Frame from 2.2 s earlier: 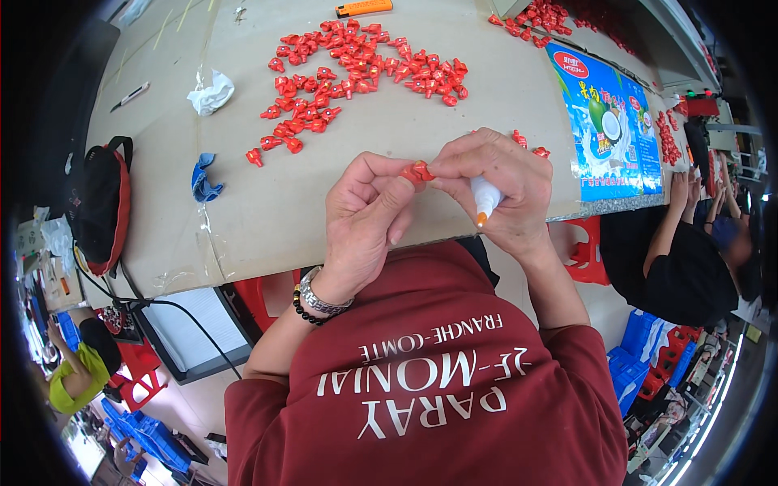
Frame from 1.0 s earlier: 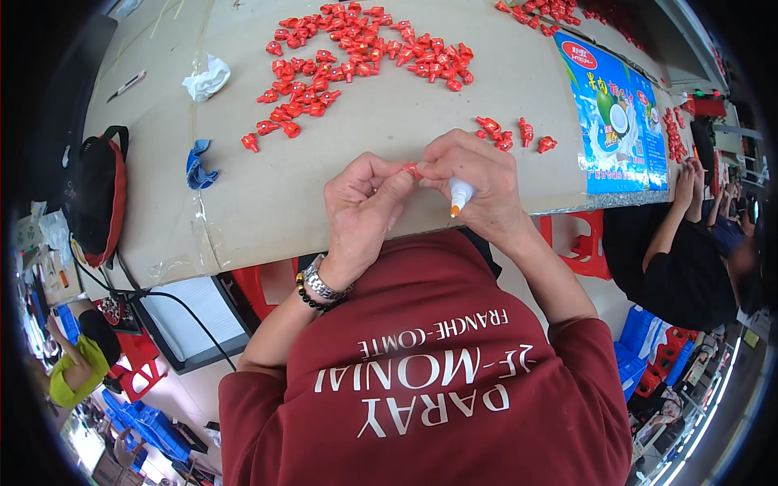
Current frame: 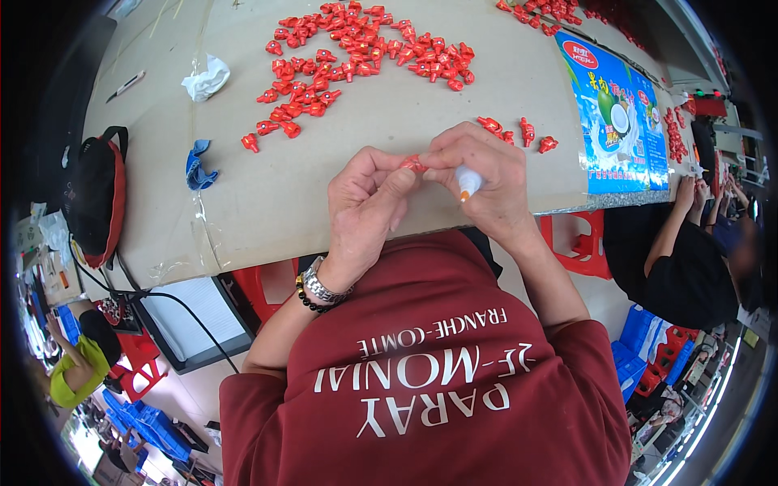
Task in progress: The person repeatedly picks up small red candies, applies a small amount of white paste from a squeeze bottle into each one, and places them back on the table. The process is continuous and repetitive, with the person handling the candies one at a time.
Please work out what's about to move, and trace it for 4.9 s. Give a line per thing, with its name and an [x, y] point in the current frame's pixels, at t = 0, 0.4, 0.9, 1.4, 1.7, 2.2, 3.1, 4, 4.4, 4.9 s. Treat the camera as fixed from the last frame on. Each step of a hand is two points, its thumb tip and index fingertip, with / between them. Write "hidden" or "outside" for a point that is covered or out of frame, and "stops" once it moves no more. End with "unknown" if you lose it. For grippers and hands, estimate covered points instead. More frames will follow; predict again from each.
white squeeze bottle with orange nozzle: [468, 180] [481, 161] [483, 167] [479, 172] [536, 145] [580, 116] [606, 135] [538, 146] [501, 144] [494, 153]
joined red candy-like piece: [412, 164] [419, 168] [426, 175] [424, 177] [475, 138] [541, 108] stops
small red candy-like piece: [292, 129] [292, 129] [292, 129] [292, 129] [292, 129] [292, 129] [292, 129] [291, 129] [306, 131] [379, 154]
left hand: [406, 171]/[409, 167] [413, 178]/[405, 167] [407, 179]/[413, 177] [410, 179]/[414, 177] [394, 167]/[401, 143] outside outside [292, 143]/[286, 121] [302, 139]/[297, 125] [379, 166]/[375, 150]
right hand: [431, 170]/[435, 161] [435, 172]/[438, 160] [428, 179]/[437, 167] [424, 179]/[439, 168] [489, 141]/[495, 130] [558, 109]/[561, 103] [577, 114]/[578, 99] [503, 146]/[504, 124] [471, 157]/[482, 114] [481, 172]/[498, 134]

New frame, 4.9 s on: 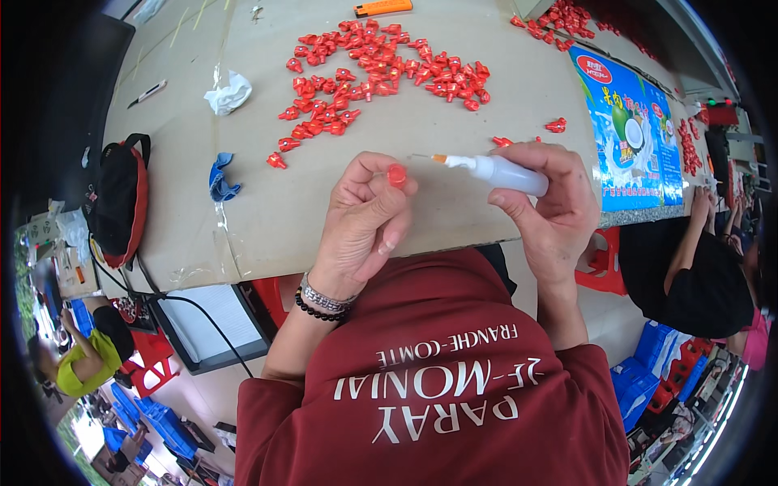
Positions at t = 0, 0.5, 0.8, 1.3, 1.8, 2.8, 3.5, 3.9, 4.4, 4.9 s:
white squeeze bottle with orange nozzle: [506, 175] [489, 191] [486, 190] [483, 193] [487, 194] [484, 203] [482, 205] [480, 201] [480, 198] [532, 161]
small red candy-like piece: [396, 175] [401, 181] [403, 181] [404, 183] [404, 184] [390, 187] [390, 189] [390, 187] [398, 188] [396, 189]
left hand: [396, 187]/[392, 172] [399, 190]/[402, 175] [400, 190]/[405, 177] [401, 192]/[403, 181] [406, 194]/[401, 179] [400, 191]/[378, 170] [400, 192]/[379, 174] [400, 192]/[379, 174] [408, 198]/[390, 175] [405, 200]/[390, 181]
right hand: [493, 193]/[510, 157] [485, 209]/[505, 186] [484, 205]/[501, 185] [482, 205]/[497, 188] [485, 206]/[500, 192] [492, 210]/[495, 199] [492, 212]/[493, 199] [487, 209]/[492, 195] [483, 209]/[497, 193] [518, 174]/[535, 133]

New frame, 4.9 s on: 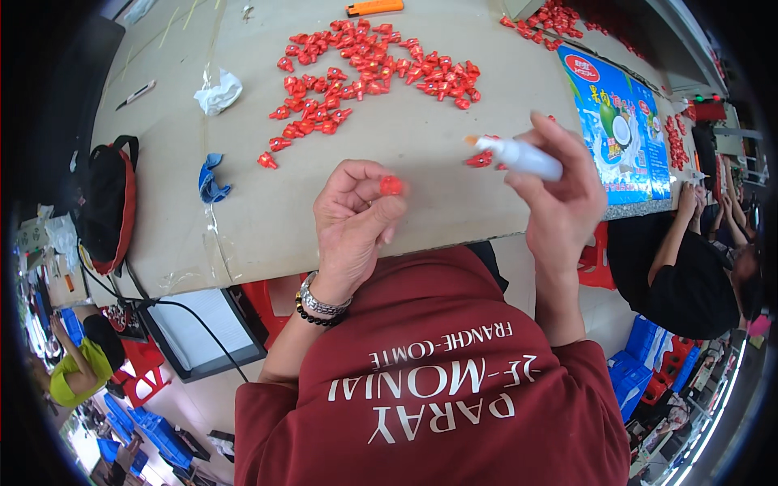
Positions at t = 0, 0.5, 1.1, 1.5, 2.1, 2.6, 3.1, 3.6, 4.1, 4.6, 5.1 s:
white squeeze bottle with orange nozzle: [525, 157] [490, 99] [498, 147] [490, 165] [496, 218] [499, 237] [500, 224] [487, 188] [464, 199] [461, 205] [444, 208]
small red candy-like piece: [390, 186] [406, 198] [408, 188] [416, 191] [418, 189] [423, 199] [423, 191] [424, 185] [416, 190] [415, 194] [404, 194]
small red candy-like piece: [462, 103] [462, 99] [445, 167] [436, 182] [435, 189] [436, 201] [440, 197] [436, 183] [422, 188] [422, 193] [410, 198]
left hand: [400, 197]/[384, 179] [407, 210]/[406, 192] [409, 199]/[408, 184] [418, 202]/[416, 189] [417, 199]/[420, 188] [423, 209]/[429, 198] [425, 201]/[429, 189] [420, 193]/[424, 183] [410, 192]/[417, 190] [409, 193]/[417, 191] [394, 196]/[403, 189]
right hand: [512, 170]/[528, 130] [476, 102]/[480, 92] [452, 158]/[453, 152] [441, 178]/[445, 172] [449, 202]/[460, 200] [456, 222]/[473, 219] [452, 208]/[465, 205] [439, 191]/[445, 180] [422, 198]/[436, 192] [422, 203]/[434, 194] [418, 201]/[427, 197]

